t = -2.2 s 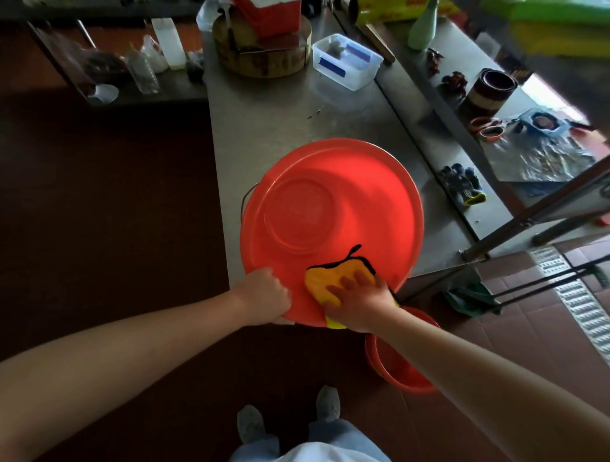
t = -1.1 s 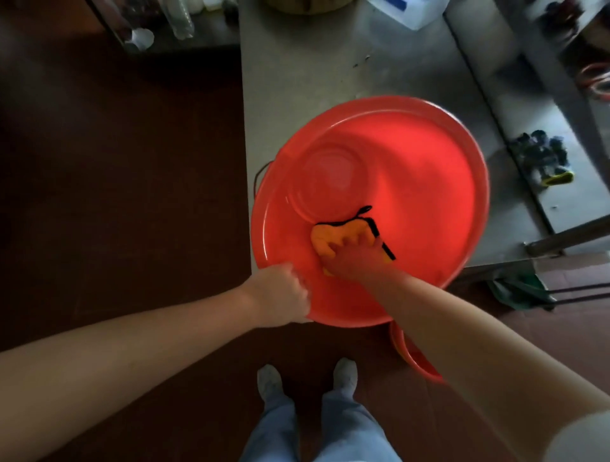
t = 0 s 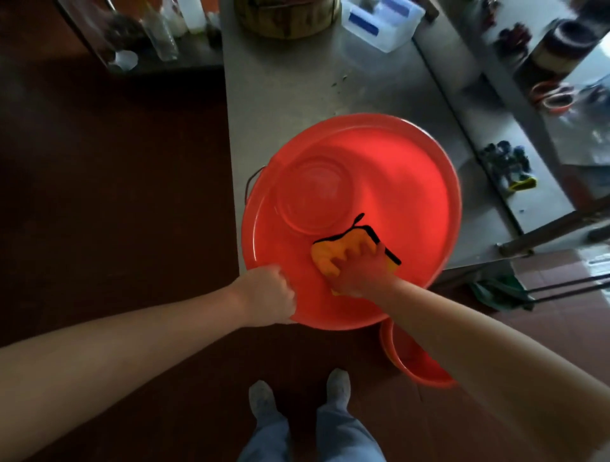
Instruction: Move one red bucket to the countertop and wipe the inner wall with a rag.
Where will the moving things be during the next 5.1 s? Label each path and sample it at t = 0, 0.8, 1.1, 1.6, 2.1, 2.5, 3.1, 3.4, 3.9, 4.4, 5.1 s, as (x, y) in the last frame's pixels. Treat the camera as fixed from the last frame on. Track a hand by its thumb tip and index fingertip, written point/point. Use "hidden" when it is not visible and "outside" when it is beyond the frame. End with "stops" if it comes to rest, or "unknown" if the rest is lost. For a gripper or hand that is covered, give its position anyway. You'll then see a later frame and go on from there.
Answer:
red plastic bucket: (349, 221) (335, 209) (325, 200) (338, 192) (330, 203) (339, 223) (350, 229) (359, 235) (352, 231) (357, 230) (350, 219)
yellow rag with black trim: (351, 255) (367, 270) (351, 266) (371, 256) (354, 263) (333, 244) (322, 255) (382, 232) (345, 277) (353, 285) (362, 275)
left hand: (298, 320)/(277, 297) (244, 260)/(241, 236) (274, 301)/(268, 269) (278, 261)/(274, 255) (307, 312)/(293, 279) (301, 324)/(301, 291) (299, 323)/(291, 294) (290, 314)/(285, 292) (308, 326)/(295, 297) (306, 323)/(292, 297) (305, 316)/(289, 288)
right hand: (329, 277)/(335, 258) (377, 315)/(352, 277) (355, 309)/(340, 275) (374, 300)/(358, 262) (330, 292)/(336, 261) (315, 264)/(321, 249) (302, 270)/(307, 250) (371, 263)/(372, 244) (325, 291)/(330, 272) (327, 301)/(335, 281) (338, 294)/(343, 275)

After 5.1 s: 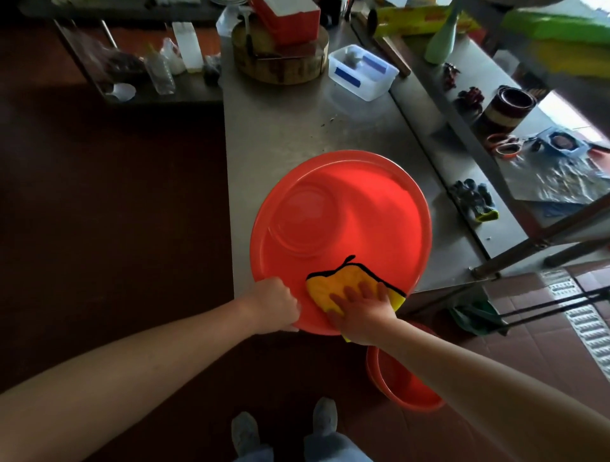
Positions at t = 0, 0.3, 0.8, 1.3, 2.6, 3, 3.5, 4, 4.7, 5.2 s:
red plastic bucket: (340, 241) (343, 243) (340, 234) (337, 234) (320, 234) (320, 237) (320, 225) (324, 221) (333, 238) (354, 238)
yellow rag with black trim: (350, 292) (332, 262) (342, 277) (344, 272) (340, 294) (337, 291) (341, 282) (343, 278) (335, 254) (327, 268)
left hand: (300, 329)/(285, 303) (298, 330)/(285, 307) (301, 325)/(285, 301) (301, 326)/(286, 299) (254, 297)/(246, 282) (228, 271)/(238, 264) (297, 315)/(288, 292) (298, 309)/(293, 278) (299, 336)/(291, 309) (300, 327)/(290, 314)
right hand: (329, 309)/(332, 293) (314, 279)/(320, 269) (325, 295)/(330, 280) (322, 287)/(327, 276) (331, 350)/(324, 295) (340, 334)/(331, 302) (348, 325)/(336, 289) (344, 313)/(336, 283) (319, 269)/(323, 258) (305, 280)/(308, 261)

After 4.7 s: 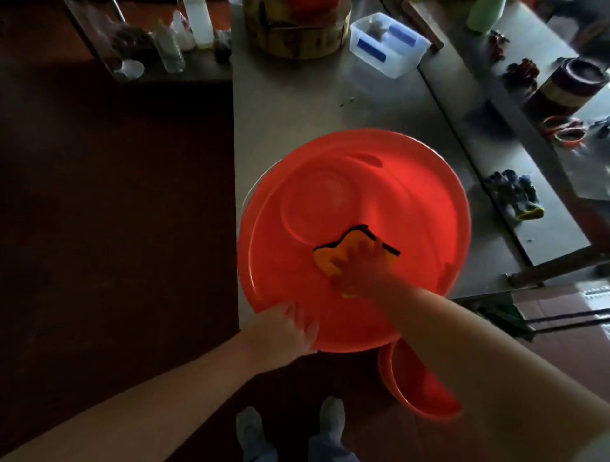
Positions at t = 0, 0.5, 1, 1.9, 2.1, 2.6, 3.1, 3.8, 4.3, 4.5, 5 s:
red plastic bucket: (353, 239) (378, 240) (374, 239) (368, 240) (376, 256) (359, 241) (355, 227) (351, 225) (356, 218) (361, 226) (354, 229)
yellow rag with black trim: (353, 255) (343, 272) (397, 235) (391, 265) (353, 309) (349, 294) (335, 262) (354, 282) (348, 254) (358, 268) (368, 298)
left hand: (309, 353)/(301, 320) (311, 344)/(299, 327) (319, 338)/(306, 310) (315, 346)/(300, 310) (308, 348)/(291, 320) (307, 346)/(292, 314) (306, 339)/(294, 308) (306, 333)/(289, 301) (315, 334)/(292, 318) (318, 337)/(296, 313) (261, 291)/(260, 267)
right hand: (334, 273)/(339, 259) (317, 285)/(321, 262) (386, 263)/(387, 243) (367, 300)/(371, 279) (325, 330)/(332, 303) (321, 310)/(328, 289) (311, 278)/(319, 263) (329, 300)/(333, 282) (325, 279)/(333, 257) (335, 295)/(341, 270) (360, 358)/(349, 297)

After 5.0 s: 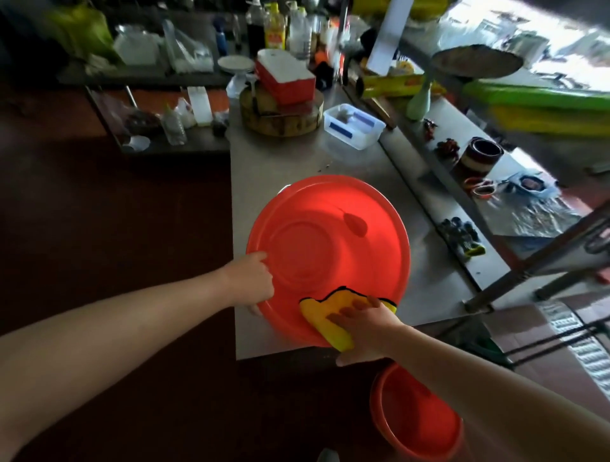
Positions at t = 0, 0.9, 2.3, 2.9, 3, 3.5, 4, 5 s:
red plastic bucket: (328, 260) (335, 264) (342, 273) (339, 263) (342, 266) (343, 270) (351, 281) (329, 261)
yellow rag with black trim: (343, 315) (348, 314) (320, 296) (355, 285) (338, 302) (366, 309) (334, 299) (336, 290)
left hand: (259, 310)/(258, 292) (280, 308)/(278, 303) (290, 334)/(284, 321) (299, 319)/(293, 317) (299, 325)/(290, 323) (296, 325)/(290, 323) (289, 335)/(282, 335) (291, 335)/(286, 323)
right hand: (338, 363)/(329, 317) (360, 354)/(342, 320) (301, 305)/(306, 293) (335, 306)/(341, 296) (319, 315)/(323, 301) (348, 328)/(350, 312) (317, 317)/(321, 308) (320, 307)/(321, 295)

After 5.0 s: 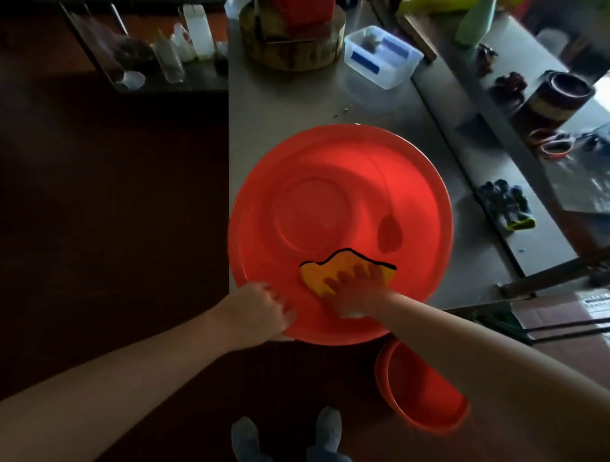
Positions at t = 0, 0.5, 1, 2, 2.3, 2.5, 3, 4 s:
red plastic bucket: (340, 234) (335, 223) (332, 216) (318, 211) (325, 210) (325, 210) (324, 222) (324, 229)
yellow rag with black trim: (346, 272) (341, 258) (367, 266) (340, 233) (325, 213) (320, 204) (305, 238) (302, 227)
left hand: (287, 330)/(283, 314) (289, 307)/(290, 296) (297, 316)/(281, 286) (305, 284)/(304, 252) (269, 195)/(284, 175) (265, 166)/(280, 139) (269, 162)/(283, 136) (264, 166)/(283, 148)
right hand: (325, 294)/(328, 276) (324, 278)/(330, 266) (346, 288)/(354, 276) (335, 225)/(342, 234) (332, 202)/(334, 209) (327, 198)/(327, 203) (299, 246)/(307, 226) (271, 240)/(283, 220)

